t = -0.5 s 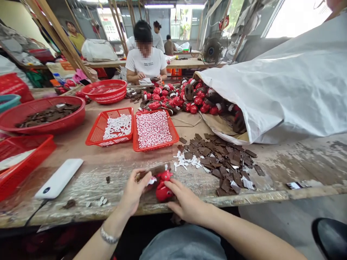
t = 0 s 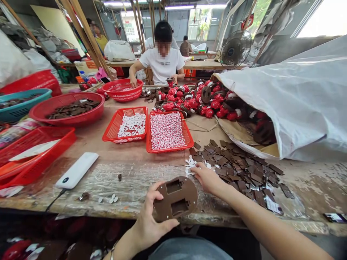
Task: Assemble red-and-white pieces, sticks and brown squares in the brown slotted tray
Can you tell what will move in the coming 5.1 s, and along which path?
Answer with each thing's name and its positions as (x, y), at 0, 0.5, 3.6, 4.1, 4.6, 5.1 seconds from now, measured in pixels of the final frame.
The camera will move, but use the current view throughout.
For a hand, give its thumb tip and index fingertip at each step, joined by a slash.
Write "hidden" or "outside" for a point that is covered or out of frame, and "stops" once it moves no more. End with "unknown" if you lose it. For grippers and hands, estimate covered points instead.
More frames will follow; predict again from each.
red toy with brown slotted tray base: (175, 199) (172, 201) (165, 194) (183, 190) (176, 191) (180, 192)
handful of white plastic sticks: hidden hidden (178, 131) (195, 164) (200, 166) hidden
left hand: (173, 217)/(162, 198) (168, 221)/(154, 189) (156, 200)/(149, 177) (181, 213)/(171, 175) (174, 203)/(164, 176) (176, 208)/(165, 183)
right hand: (196, 175)/(191, 172) (188, 147)/(185, 147) (171, 125)/(172, 126) (196, 159)/(193, 156) (204, 147)/(199, 150) (190, 145)/(187, 143)

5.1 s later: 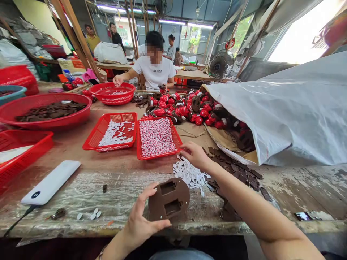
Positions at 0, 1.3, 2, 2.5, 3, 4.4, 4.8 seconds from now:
red toy with brown slotted tray base: (169, 200) (170, 198) (167, 200) (170, 202) (171, 199) (165, 202) (180, 209)
bunch of red-and-white pieces: hidden hidden hidden (170, 191) (168, 188) (167, 191) (180, 196)
bunch of red-and-white pieces: hidden hidden hidden hidden hidden (169, 212) (184, 220)
left hand: (165, 218)/(154, 192) (166, 216)/(156, 191) (166, 213)/(152, 183) (165, 220)/(154, 187) (165, 217)/(154, 185) (165, 216)/(153, 187) (174, 225)/(166, 192)
right hand: (180, 152)/(177, 149) (168, 137)/(168, 135) (169, 197)/(158, 197) (165, 152)/(163, 149) (165, 166)/(163, 168) (180, 230)/(167, 202) (194, 178)/(194, 177)

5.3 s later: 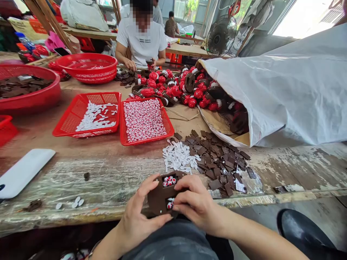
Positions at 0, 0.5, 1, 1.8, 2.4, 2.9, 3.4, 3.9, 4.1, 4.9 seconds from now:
white plastic stick: (171, 200) (177, 199) (175, 198) (180, 203) (178, 204) (177, 204) (174, 199) (176, 202) (177, 201) (169, 204)
brown square cover: hidden hidden hidden (178, 186) (171, 186) (168, 187) (166, 185) (168, 186) (170, 184) (169, 183)
brown square cover: hidden hidden hidden hidden hidden hidden hidden (194, 174) (195, 173) (182, 204)
left hand: (165, 209)/(157, 184) (164, 208)/(157, 186) (162, 208)/(154, 185) (167, 213)/(158, 194) (165, 215)/(166, 193) (161, 209)/(162, 190) (158, 209)/(159, 188) (160, 208)/(160, 189) (161, 207)/(156, 193) (163, 212)/(154, 199)
right hand: (175, 207)/(176, 207) (191, 195)/(185, 192) (209, 159)/(207, 160) (188, 191)/(181, 188) (174, 185)/(169, 176) (204, 153)/(196, 150) (202, 155)/(196, 152) (198, 180)/(196, 181) (200, 177)/(197, 179) (199, 213)/(186, 207)

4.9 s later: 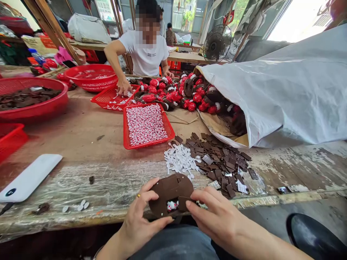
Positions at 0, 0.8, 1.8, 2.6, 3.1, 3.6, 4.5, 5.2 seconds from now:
red toy with brown slotted tray base: (171, 195) (170, 195) (168, 194) (170, 194) (168, 194) (168, 196) (167, 198) (164, 202)
white plastic stick: (171, 204) (166, 208) (182, 193) (174, 199) (169, 202) (169, 203) hidden hidden
brown square cover: (171, 184) (170, 184) (168, 183) (170, 183) (169, 183) (168, 185) (170, 186) (164, 190)
brown square cover: (184, 204) (203, 179) hidden hidden hidden hidden hidden hidden
left hand: (166, 212)/(157, 199) (166, 212)/(155, 203) (166, 209)/(154, 202) (167, 210)/(155, 204) (166, 210)/(155, 204) (163, 209)/(151, 203) (166, 214)/(156, 209) (155, 215)/(159, 201)
right hand: (200, 212)/(188, 206) (205, 180)/(202, 179) (187, 193)/(182, 197) (188, 206)/(177, 205) (186, 209)/(172, 203) (210, 181)/(208, 181) (177, 214)/(168, 209) (174, 203)/(171, 175)

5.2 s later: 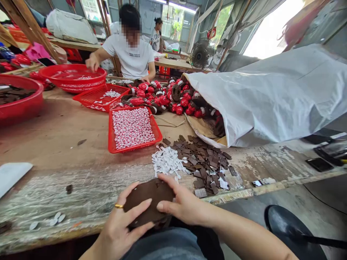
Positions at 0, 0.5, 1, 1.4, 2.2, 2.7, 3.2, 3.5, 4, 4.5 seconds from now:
red toy with brown slotted tray base: hidden hidden (191, 140) (158, 197) (155, 198) (153, 196) (157, 199) stops
bunch of red-and-white pieces: hidden hidden hidden hidden hidden (145, 134) (150, 163) (154, 187) stops

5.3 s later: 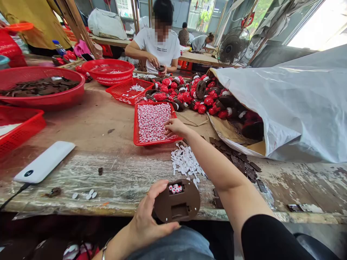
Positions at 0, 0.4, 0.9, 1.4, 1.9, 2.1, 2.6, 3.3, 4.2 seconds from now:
white plastic stick: hidden hidden hidden hidden hidden (203, 163) (178, 210) (178, 212) (180, 214)
left hand: (173, 221)/(164, 187) (174, 219)/(165, 186) (173, 218)/(165, 185) (174, 216)/(165, 183) (172, 216)/(167, 196) (172, 217)/(166, 196) (175, 218)/(168, 196) (174, 219)/(167, 196) (173, 218)/(165, 196)
right hand: (164, 128)/(162, 128) (170, 127)/(168, 127) (170, 125)/(170, 127) (180, 222)/(173, 215) (203, 174)/(200, 173) (203, 174)/(199, 175) (186, 224)/(185, 222) (194, 221)/(185, 221) (216, 194)/(207, 188)

